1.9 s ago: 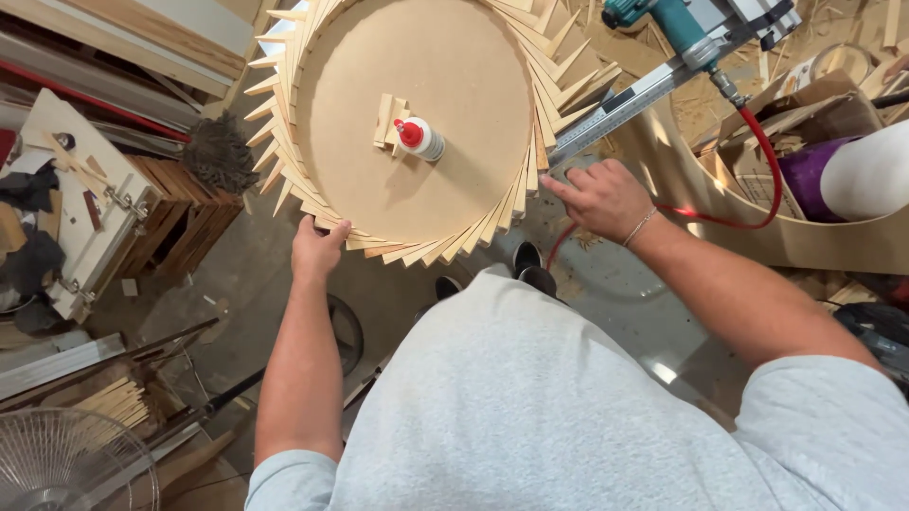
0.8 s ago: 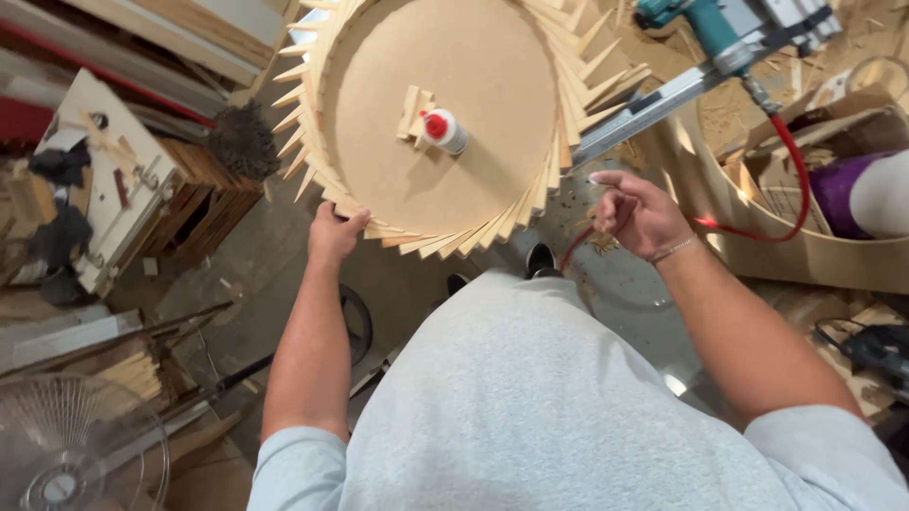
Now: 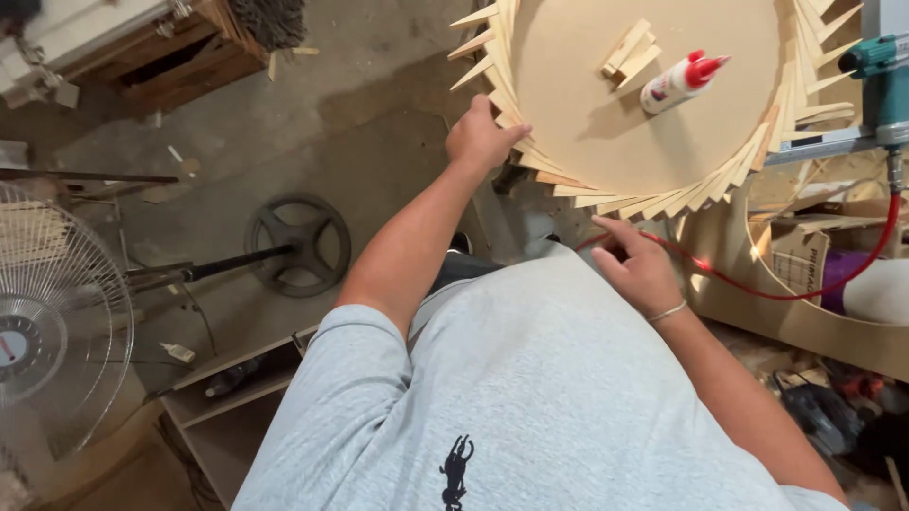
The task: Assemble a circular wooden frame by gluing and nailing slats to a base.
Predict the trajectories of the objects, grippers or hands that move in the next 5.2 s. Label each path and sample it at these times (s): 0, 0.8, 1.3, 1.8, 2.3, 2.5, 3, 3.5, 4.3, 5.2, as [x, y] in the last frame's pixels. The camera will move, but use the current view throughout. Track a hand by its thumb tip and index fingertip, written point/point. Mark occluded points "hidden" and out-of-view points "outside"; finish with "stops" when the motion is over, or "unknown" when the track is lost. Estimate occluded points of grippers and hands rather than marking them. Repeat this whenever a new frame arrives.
left hand: [529, 128]/[490, 120] [526, 122]/[491, 112] [528, 119]/[491, 108] [522, 115]/[488, 106] [521, 118]/[490, 103] [523, 122]/[492, 108] [522, 122]/[489, 108] [526, 116]/[495, 106] [520, 113]/[492, 100] [514, 117]/[486, 110]
right hand: [600, 254]/[593, 221] [548, 237]/[552, 188] [555, 225]/[560, 187] [554, 224]/[556, 192] [647, 238]/[603, 217] [679, 242]/[635, 220] [568, 248]/[550, 206] [553, 224]/[547, 183] [556, 229]/[567, 212] [790, 186]/[784, 156]

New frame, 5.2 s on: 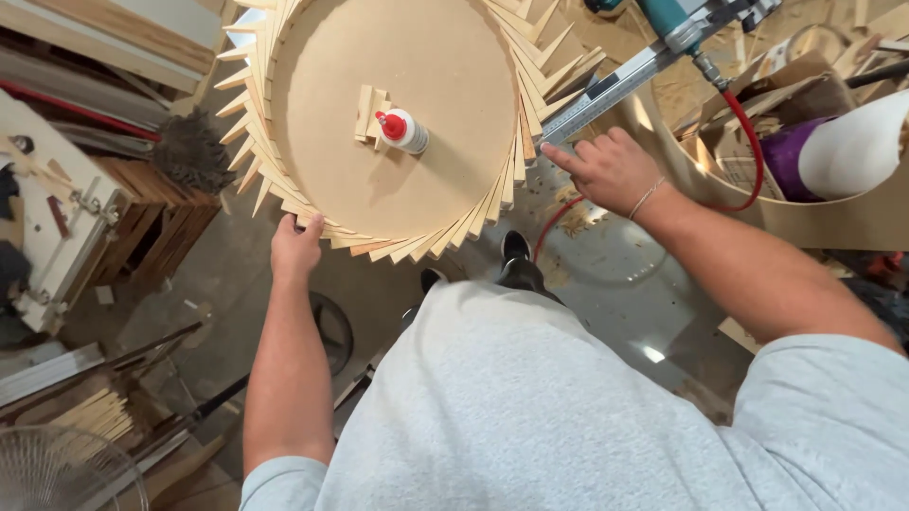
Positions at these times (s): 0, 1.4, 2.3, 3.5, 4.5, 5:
right hand: [574, 167]/[545, 148] [599, 216]/[615, 204] [403, 302]/[397, 274] [370, 313]/[368, 268] [379, 269]/[374, 253] [357, 283]/[373, 262]

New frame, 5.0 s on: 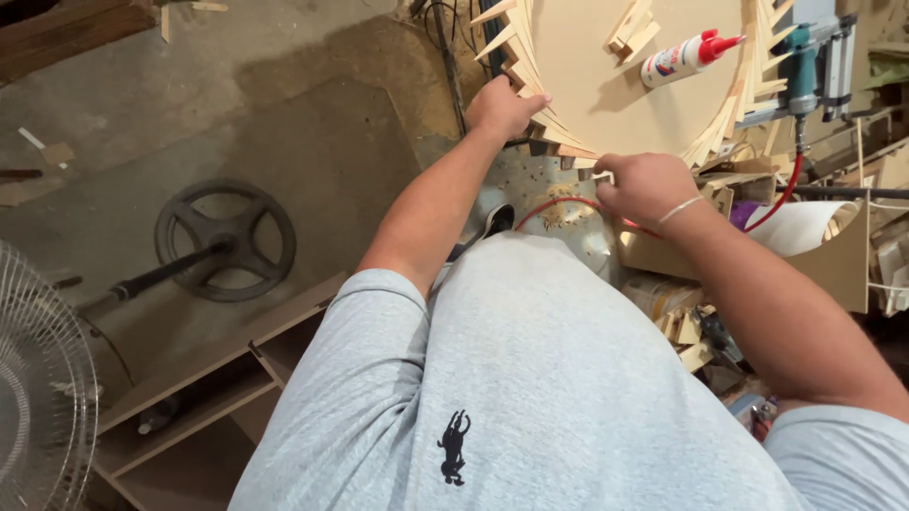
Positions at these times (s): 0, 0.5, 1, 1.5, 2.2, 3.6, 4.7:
left hand: [549, 95]/[514, 95] [579, 86]/[546, 85] [595, 22]/[702, 15] [582, 2]/outside [697, 124]/[717, 105] [657, 44]/outside [623, 36]/[626, 65]
right hand: [604, 185]/[602, 172] [671, 220]/[630, 205] [573, 226]/[604, 130] [583, 213]/[606, 142] [675, 184]/[691, 156] [717, 116]/[745, 59] [633, 93]/[654, 68]

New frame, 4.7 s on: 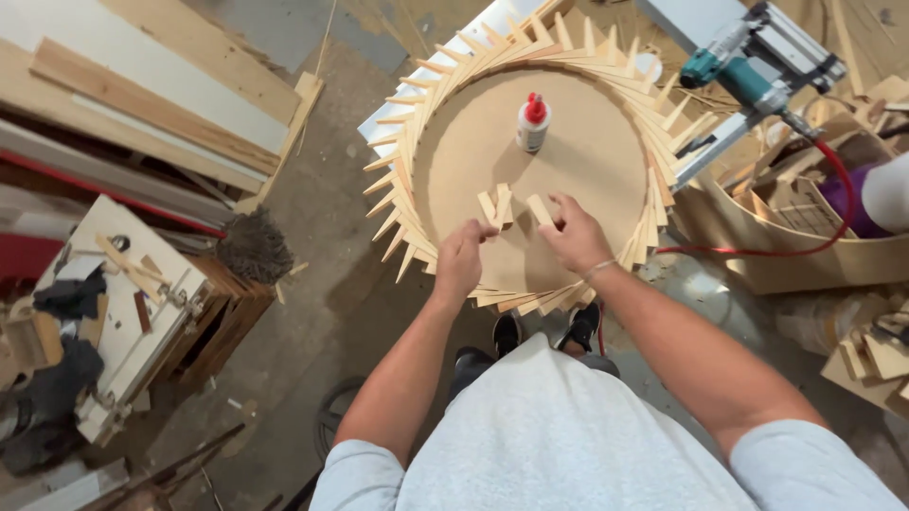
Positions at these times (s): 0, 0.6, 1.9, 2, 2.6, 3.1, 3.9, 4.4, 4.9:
tapered wooden slat: [541, 213] [623, 292] [643, 308] [645, 307] [657, 298] [680, 291] [703, 299] [711, 314] [737, 321]
left hand: [474, 223]/[499, 230] [614, 293]/[624, 261] [630, 289]/[623, 300] [628, 287]/[622, 298] [637, 281]/[633, 293] [660, 277]/[652, 285] [685, 290]/[684, 295] [710, 313]/[697, 317] [725, 331]/[735, 325]
right hand: [540, 228]/[551, 195] [629, 308]/[653, 286] [701, 304]/[672, 300] [708, 299]/[675, 326] [701, 292]/[685, 281] [706, 298]/[703, 283] [724, 289]/[711, 281] [711, 315]/[709, 314] [764, 310]/[741, 313]

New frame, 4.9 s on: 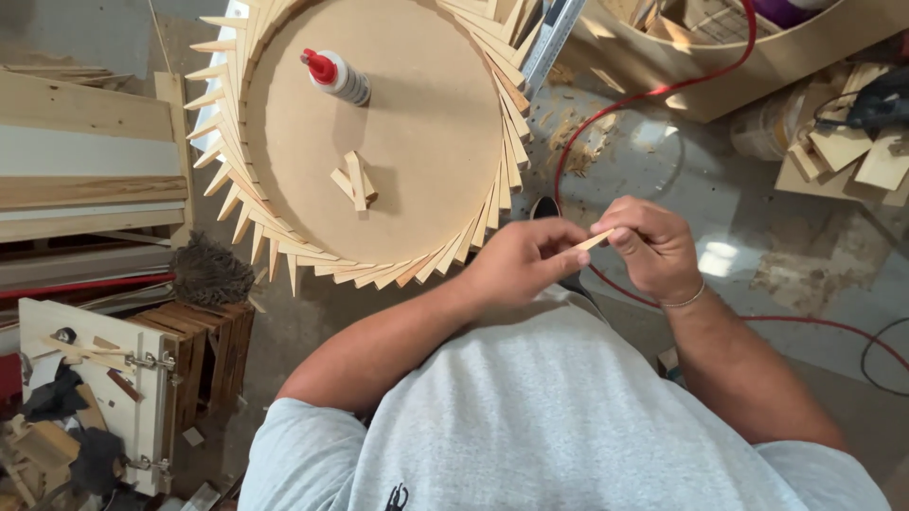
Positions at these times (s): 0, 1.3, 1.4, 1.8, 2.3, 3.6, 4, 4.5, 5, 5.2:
teal pneumatic nail gun: hidden hidden hidden hidden hidden outside [684, 87] [606, 164] [596, 162] [594, 161]
tapered wooden slat: [592, 241] [532, 95] [530, 96] [537, 82] [538, 79] stops
left hand: [583, 256]/[595, 243] [505, 79]/[495, 83] [507, 80]/[496, 86] [525, 84]/[498, 96] [511, 82]/[493, 96] [519, 97]/[486, 99] [524, 92]/[491, 97] [521, 90]/[499, 100] stops
right hand: [609, 225]/[595, 230] [543, 67]/[546, 72] [541, 68]/[544, 74] [542, 61]/[542, 67] [530, 94]/[531, 102] outside [657, 96]/[685, 96] [580, 162]/[594, 161] [573, 167]/[585, 164] [571, 166]/[581, 160]

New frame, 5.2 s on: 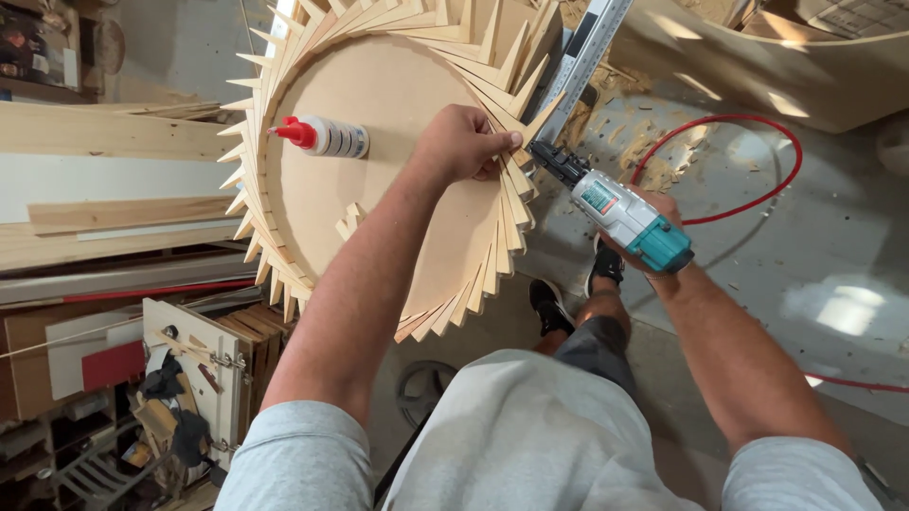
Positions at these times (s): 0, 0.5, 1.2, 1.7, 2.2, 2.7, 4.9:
teal pneumatic nail gun: [622, 213] [637, 211] [700, 106] outside outside outside outside
left hand: [515, 142]/[490, 152] [512, 137]/[492, 153] [542, 172]/[492, 138] [528, 154]/[509, 130] [529, 150]/[508, 124] [469, 199]/[470, 188] unknown
right hand: [591, 219]/[609, 209] [613, 220]/[641, 213] [685, 158]/[737, 86] outside outside outside [733, 418]/[733, 433]

